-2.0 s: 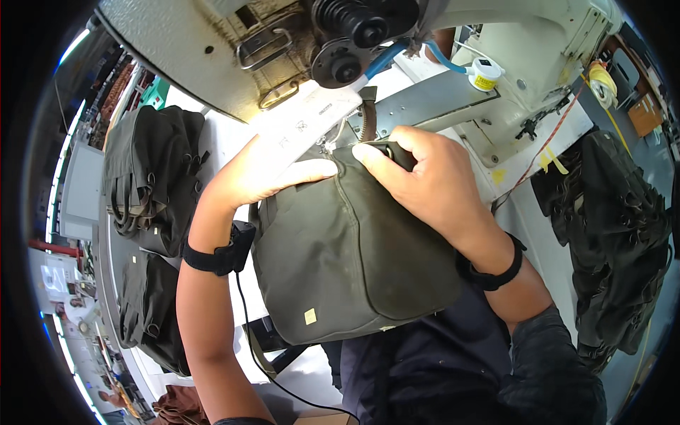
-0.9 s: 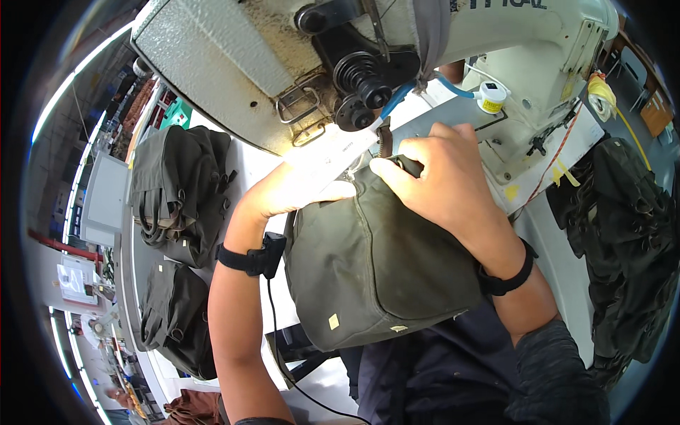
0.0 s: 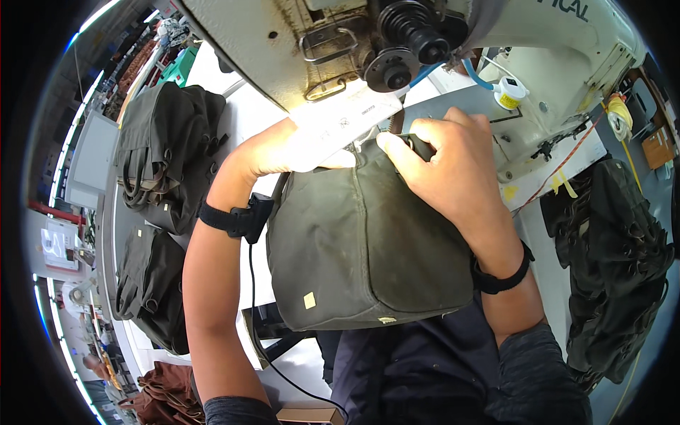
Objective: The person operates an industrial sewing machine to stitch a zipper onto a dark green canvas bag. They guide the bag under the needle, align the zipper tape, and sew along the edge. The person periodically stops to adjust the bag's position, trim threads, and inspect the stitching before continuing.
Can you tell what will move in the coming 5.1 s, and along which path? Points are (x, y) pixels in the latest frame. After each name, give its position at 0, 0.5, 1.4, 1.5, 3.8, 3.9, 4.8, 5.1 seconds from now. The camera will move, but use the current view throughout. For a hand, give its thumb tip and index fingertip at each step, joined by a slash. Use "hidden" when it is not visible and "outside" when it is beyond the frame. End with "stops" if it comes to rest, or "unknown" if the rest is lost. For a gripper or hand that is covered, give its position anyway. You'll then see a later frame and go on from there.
dark green canvas bag with zipper: (367, 236) (315, 235) (273, 179) (274, 172) (276, 183) (275, 183) (293, 189) (293, 189)
left hand: (346, 168)/(372, 104) (299, 138)/(305, 116) (333, 201)/(355, 162) (329, 208)/(352, 169) (330, 200)/(358, 165) (329, 202)/(357, 165) (360, 287)/(370, 270) (382, 329)/(387, 322)
right hand: (391, 143)/(411, 149) (381, 187)/(389, 184) (431, 195)/(430, 185) (623, 112)/(608, 92) unknown

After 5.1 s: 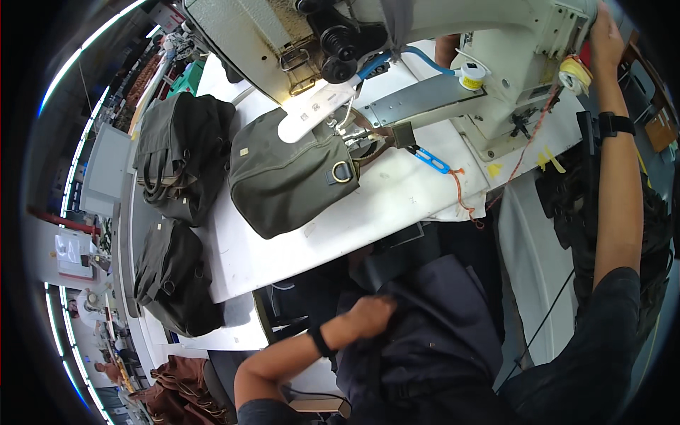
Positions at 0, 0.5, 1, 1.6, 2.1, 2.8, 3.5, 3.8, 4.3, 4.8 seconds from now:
dark green canvas bag with zipper: (293, 175) (293, 175) (293, 175) (293, 175) (293, 175) (293, 175) (281, 163) (281, 161) (290, 163) (292, 172)
left hand: (386, 312)/(391, 305) (348, 262)/(343, 261) (346, 253)/(341, 253) (345, 243)/(339, 241) (350, 244)/(344, 242) (393, 271)/(389, 265) (338, 199)/(329, 159) (333, 197)/(329, 158) (330, 189)/(320, 156) (346, 207)/(331, 153)
right hand: (602, 6)/(591, 13) (593, 8)/(586, 6) (591, 1)/(581, 7) (592, 1)/(584, 6) (594, 2)/(585, 5) (592, 6)/(587, 8) (347, 123)/(362, 116) (379, 143)/(382, 132) (345, 175)/(335, 155) (347, 173)/(337, 155)

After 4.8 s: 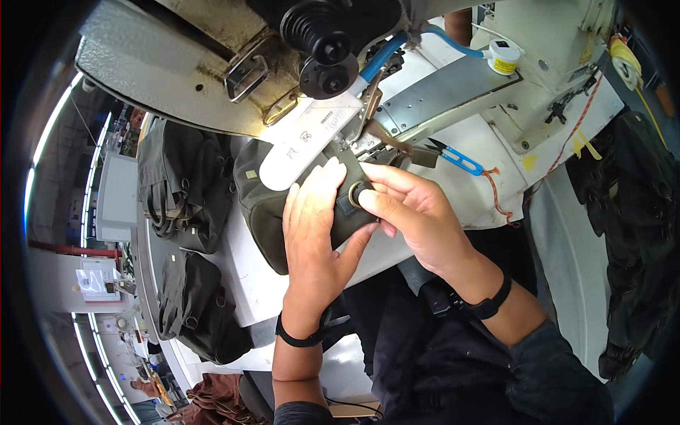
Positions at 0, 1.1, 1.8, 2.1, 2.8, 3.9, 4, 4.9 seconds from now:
dark green canvas bag with zipper: (297, 197) (297, 192) (290, 183) (283, 189) (287, 185) (289, 189) stops
left hand: (367, 226)/(341, 170) (349, 182)/(330, 159) (341, 177)/(328, 178) (343, 180)/(330, 182) (330, 177)/(332, 178) (351, 180)/(333, 171) (348, 180)/(334, 169) (336, 171)/(323, 158)
right hand: (364, 194)/(349, 168) (400, 193)/(404, 157) (348, 198)/(349, 196) (362, 184)/(360, 177) (360, 177)/(350, 181) (361, 164)/(355, 182) (360, 164)/(355, 183) (358, 158)/(356, 176)

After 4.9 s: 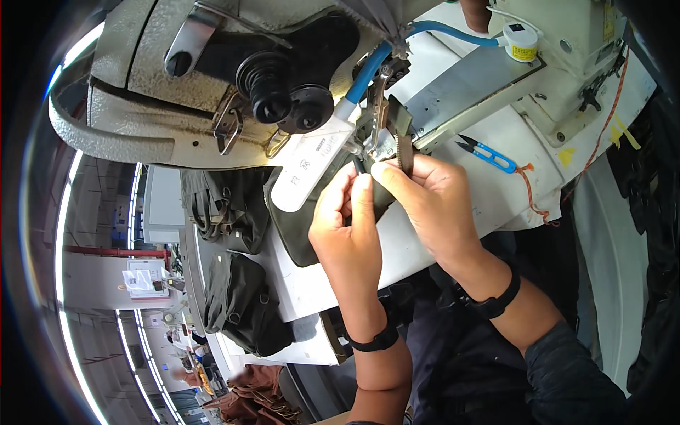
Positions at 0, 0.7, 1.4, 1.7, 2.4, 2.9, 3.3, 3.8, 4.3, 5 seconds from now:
dark green canvas bag with zipper: (319, 202) (328, 194) (333, 183) (338, 190) (322, 198) (314, 198) (317, 196) (318, 194) (323, 206) (333, 206)
left hand: (363, 180)/(351, 166) (361, 176)/(347, 158) (348, 174)/(342, 159) (364, 215)/(345, 192) (314, 210)/(327, 194) (325, 212)/(340, 197) (316, 200)/(328, 187) (322, 207)/(335, 192) (380, 227)/(368, 188) (390, 226)/(386, 191)
right hand: (383, 167)/(382, 183) (388, 180)/(388, 185) (389, 168)/(390, 179) (403, 195)/(402, 179) (366, 235)/(371, 216) (383, 200)/(357, 186) (383, 192)/(358, 176) (391, 200)/(381, 190) (395, 200)/(381, 187) (402, 201)/(392, 191)

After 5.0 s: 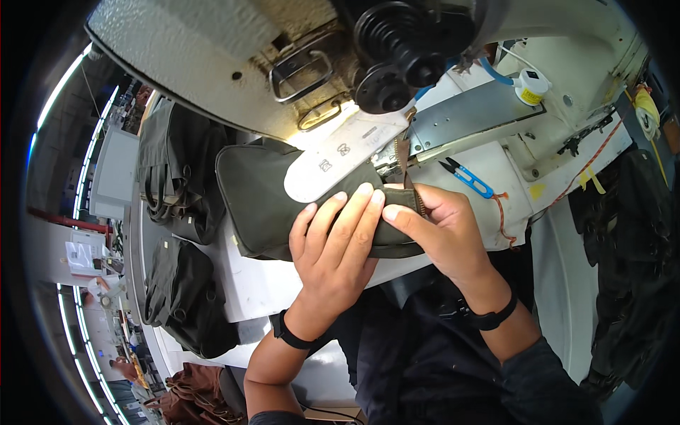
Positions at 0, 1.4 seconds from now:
dark green canvas bag with zipper: (313, 204) (308, 184)
left hand: (368, 234)/(374, 197) (368, 223)/(374, 178)
right hand: (390, 209)/(378, 198) (395, 164)/(418, 193)

